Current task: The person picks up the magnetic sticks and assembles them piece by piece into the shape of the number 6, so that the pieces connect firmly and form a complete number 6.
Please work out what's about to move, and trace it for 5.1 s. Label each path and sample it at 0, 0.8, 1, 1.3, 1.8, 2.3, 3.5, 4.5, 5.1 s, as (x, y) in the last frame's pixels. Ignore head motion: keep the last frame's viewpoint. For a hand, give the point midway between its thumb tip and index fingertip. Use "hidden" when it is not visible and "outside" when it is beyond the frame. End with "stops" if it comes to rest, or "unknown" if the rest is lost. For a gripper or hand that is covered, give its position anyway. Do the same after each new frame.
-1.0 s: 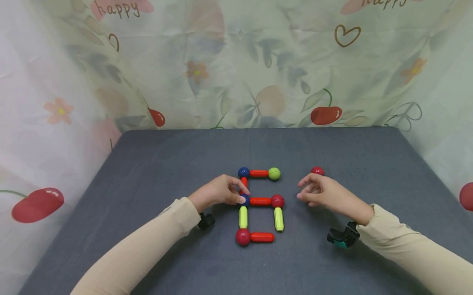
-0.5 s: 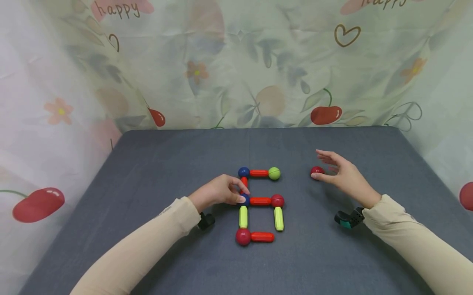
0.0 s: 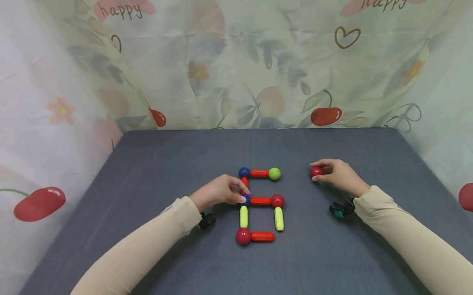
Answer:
red magnetic ball: (316, 173) (317, 173) (317, 173) (317, 173) (316, 173) (317, 173) (286, 220) (285, 237) (282, 238)
left hand: (248, 196) (248, 191) (250, 188) (257, 213) (259, 235) stops
right hand: (308, 171) (308, 173) (308, 173) (308, 174) (308, 173) (307, 173) (280, 218) (281, 234) (278, 234)

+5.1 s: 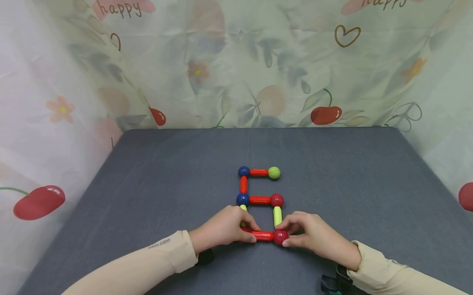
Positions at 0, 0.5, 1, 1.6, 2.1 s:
right hand: (277, 233) (276, 220) (272, 218) stops

